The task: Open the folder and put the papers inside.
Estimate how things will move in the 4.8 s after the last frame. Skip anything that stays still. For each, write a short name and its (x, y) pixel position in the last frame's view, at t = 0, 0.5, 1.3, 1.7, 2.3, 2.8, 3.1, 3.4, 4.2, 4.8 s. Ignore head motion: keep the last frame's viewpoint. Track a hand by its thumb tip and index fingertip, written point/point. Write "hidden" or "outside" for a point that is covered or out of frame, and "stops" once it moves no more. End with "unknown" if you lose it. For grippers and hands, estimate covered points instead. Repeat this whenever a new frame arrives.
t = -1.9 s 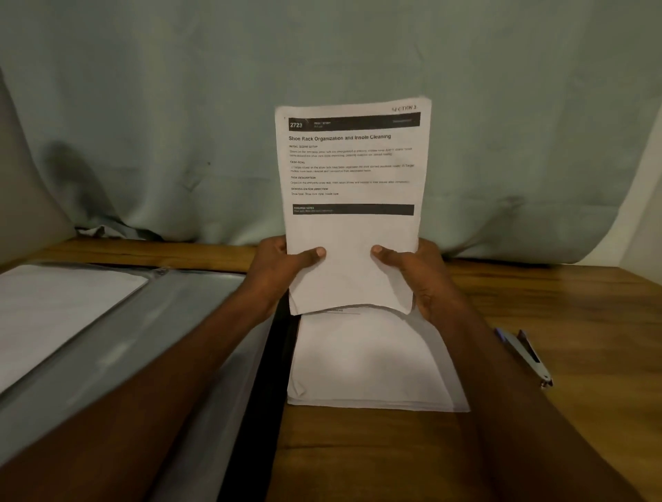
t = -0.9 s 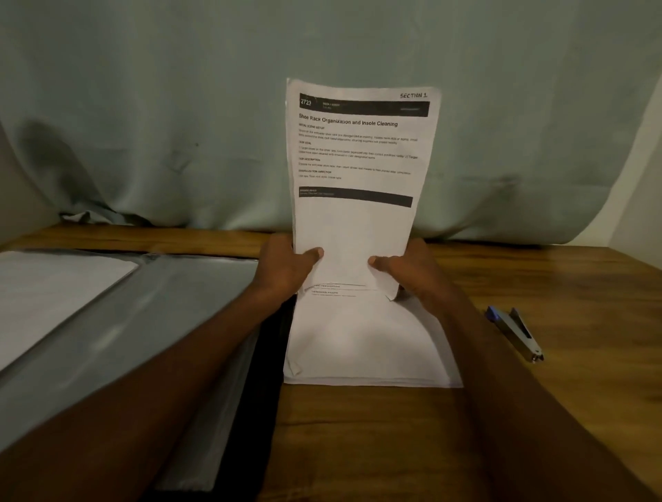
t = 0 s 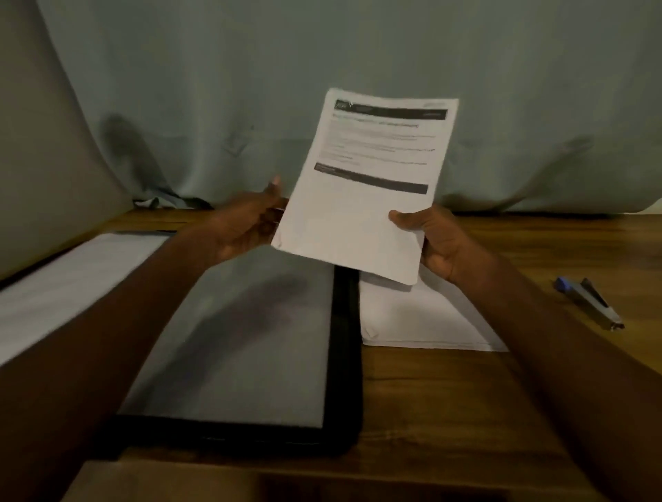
printed papers with black bars: (367, 184) (331, 136) (344, 128) (312, 125) (308, 152) (297, 163) (294, 172) (289, 180) (282, 198) (297, 186)
left hand: (289, 185)/(299, 207) (252, 243)/(252, 241) (281, 231)/(269, 241) (280, 231)/(283, 227) (265, 230)/(264, 228) (231, 233)/(233, 229) (232, 232)/(232, 227) (228, 236)/(231, 227) (224, 228)/(229, 225) (311, 232)/(308, 228)
right hand: (388, 218)/(388, 207) (320, 178)/(320, 174) (329, 167)/(325, 166) (307, 167)/(306, 165) (311, 192)/(317, 190) (303, 196)/(315, 191) (305, 200)/(319, 191) (303, 198)/(310, 191) (296, 209)/(302, 202) (313, 205)/(315, 203)

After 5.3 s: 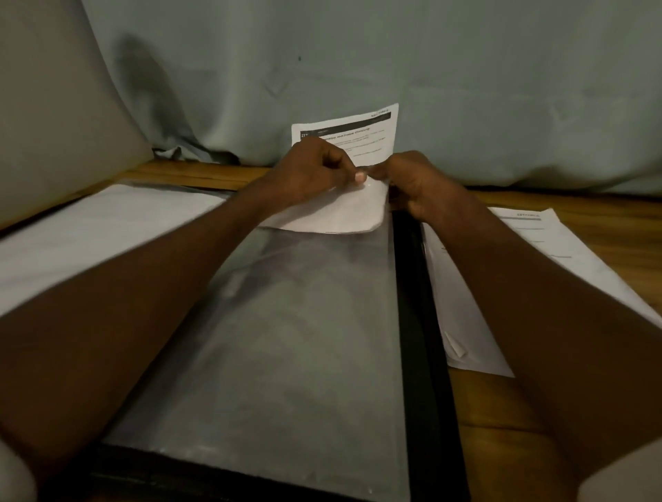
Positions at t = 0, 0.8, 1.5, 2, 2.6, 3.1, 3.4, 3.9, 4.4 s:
printed papers with black bars: (352, 186) (307, 197) (323, 212) (319, 218) (308, 236) (298, 267) (295, 275) (290, 286) (278, 320)
clear plastic sleeve: (295, 326) (292, 323) (293, 323) (293, 323) (289, 321) (288, 319) (285, 316) (278, 314) (277, 318)
left hand: (362, 179)/(356, 181) (288, 204)/(291, 198) (346, 194)/(341, 194) (322, 189)/(322, 189) (324, 185)/(321, 186) (322, 187)/(322, 187) (322, 185)/(321, 185) (289, 189)/(285, 189) (282, 197)/(281, 194)
right hand: (366, 177)/(365, 167) (359, 192)/(348, 176) (363, 175)/(361, 176) (376, 187)/(381, 136) (369, 181)/(361, 161) (356, 178)/(358, 184) (351, 181)/(354, 189) (349, 182)/(353, 191) (334, 172)/(356, 204)

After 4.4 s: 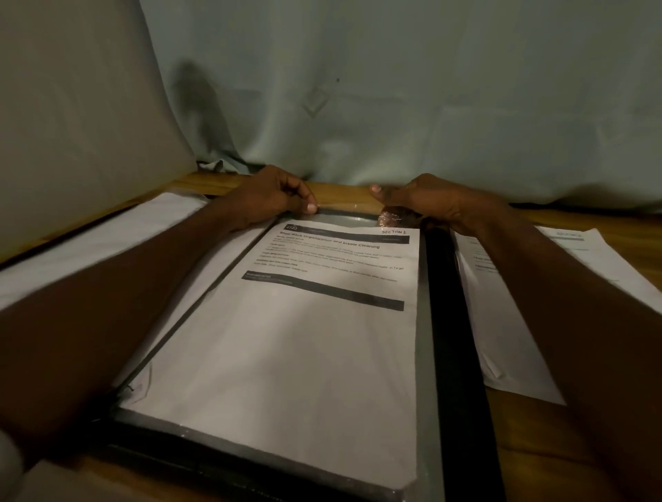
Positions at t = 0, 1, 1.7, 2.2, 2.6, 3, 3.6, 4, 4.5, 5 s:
printed papers with black bars: (308, 326) (308, 326) (308, 326) (308, 326) (308, 326) (308, 326) (308, 326) (308, 326) (308, 326) (321, 273)
clear plastic sleeve: (308, 326) (323, 324) (323, 324) (323, 324) (323, 324) (323, 324) (323, 324) (323, 324) (331, 306) (327, 272)
left hand: (316, 210)/(315, 206) (206, 372)/(206, 321) (176, 315)/(189, 281) (279, 310)/(275, 263) (303, 229)/(295, 241) (325, 253)/(307, 231) (321, 254)/(301, 244) (463, 434)/(401, 361) (443, 452)/(420, 426) (321, 254)/(333, 274)
right hand: (369, 187)/(388, 218) (320, 196)/(313, 201) (222, 315)/(228, 273) (339, 266)/(340, 241) (310, 275)/(330, 246) (361, 296)/(387, 260) (386, 354)/(411, 290) (438, 324)/(453, 281) (462, 321)/(445, 300) (409, 292)/(424, 228)

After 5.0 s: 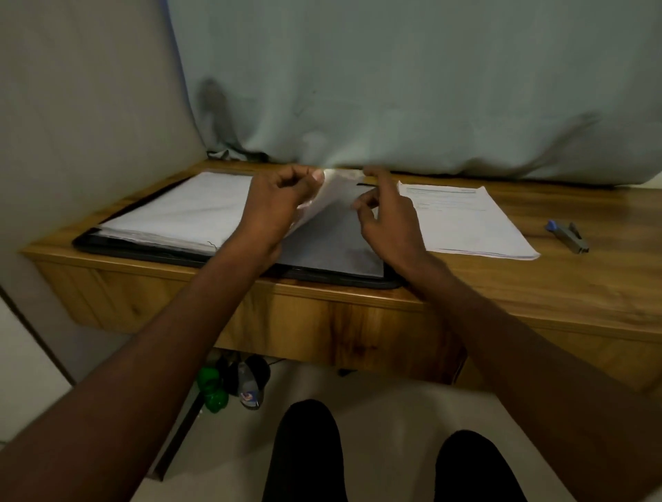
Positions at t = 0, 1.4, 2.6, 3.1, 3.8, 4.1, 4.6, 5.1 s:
printed papers with black bars: (316, 202) (213, 214) stops
printed papers with gray header: (460, 219) (460, 219) (460, 219) (460, 219) (442, 239) (452, 216) (452, 141) (493, 124)
clear plastic sleeve: (319, 202) (214, 215) stops
left hand: (320, 175)/(325, 182) (152, 215)/(146, 197) (209, 206)/(205, 195) (371, 179)/(365, 168) (420, 196)/(409, 193) (420, 167)/(418, 159) (429, 150)/(426, 143) (431, 175)/(427, 176)
right hand: (359, 203)/(365, 173) (204, 190)/(206, 180) (238, 174)/(240, 176) (413, 188)/(403, 176) (475, 196)/(504, 191) (500, 167)/(499, 161) (487, 141)/(502, 128) (504, 143)/(513, 138)

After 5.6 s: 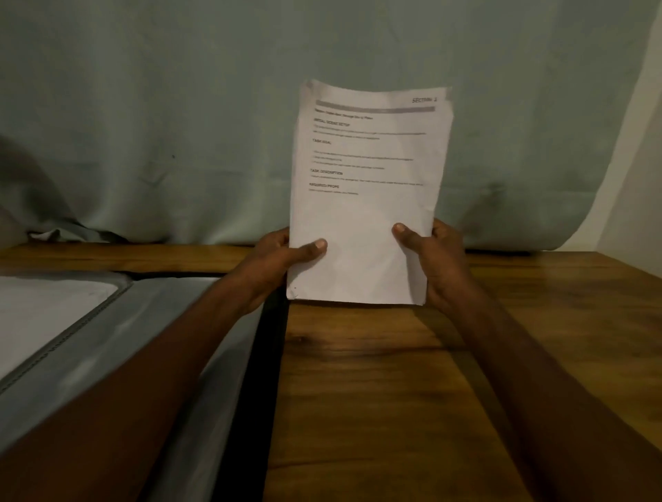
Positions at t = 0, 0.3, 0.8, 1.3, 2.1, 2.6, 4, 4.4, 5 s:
printed papers with gray header: (366, 197) (353, 188) (380, 196) (377, 201) (378, 314) (363, 345) (346, 311) (349, 249) (256, 203)
left hand: (325, 244)/(322, 239) (322, 252)/(318, 240) (327, 258)/(318, 243) (344, 269)/(328, 248) (330, 293)/(350, 278) (297, 234)/(302, 248) (273, 230)/(279, 239) (229, 225)/(225, 248) (172, 281)/(180, 280)
right hand: (394, 225)/(401, 214) (380, 254)/(390, 242) (386, 273)/(398, 249) (391, 305)/(399, 275) (435, 220)/(422, 230) (394, 228)/(382, 241) (387, 234)/(369, 259) (387, 240)/(375, 247) (275, 229)/(277, 220)

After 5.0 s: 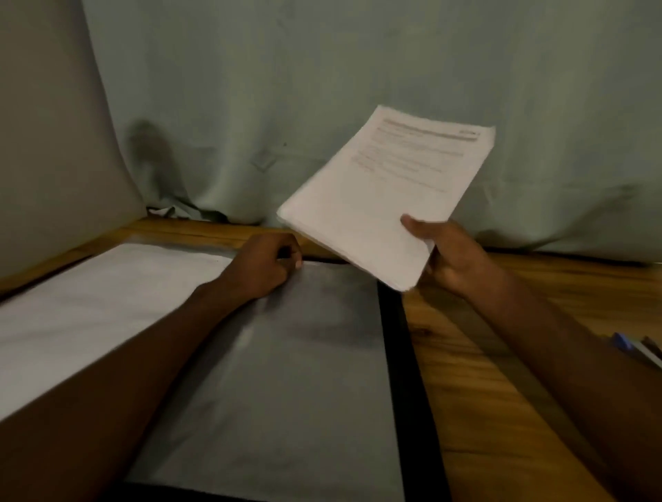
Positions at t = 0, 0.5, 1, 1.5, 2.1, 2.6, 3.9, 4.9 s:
printed papers with gray header: (391, 195) (360, 165) (358, 167) (345, 173) (355, 169) (351, 165) (335, 199) (334, 198)
left hand: (291, 263)/(299, 262) (314, 249)/(300, 265) (312, 255)/(308, 242) (305, 243)/(310, 239) (301, 258)/(302, 258) (306, 241)/(312, 236) (258, 247)/(271, 238) (262, 252)/(270, 247)
right hand: (400, 220)/(396, 212) (340, 188)/(354, 188) (344, 194)/(357, 188) (334, 203)/(349, 192) (344, 206)/(357, 197) (339, 202)/(353, 197) (347, 231)/(350, 212) (343, 225)/(352, 209)

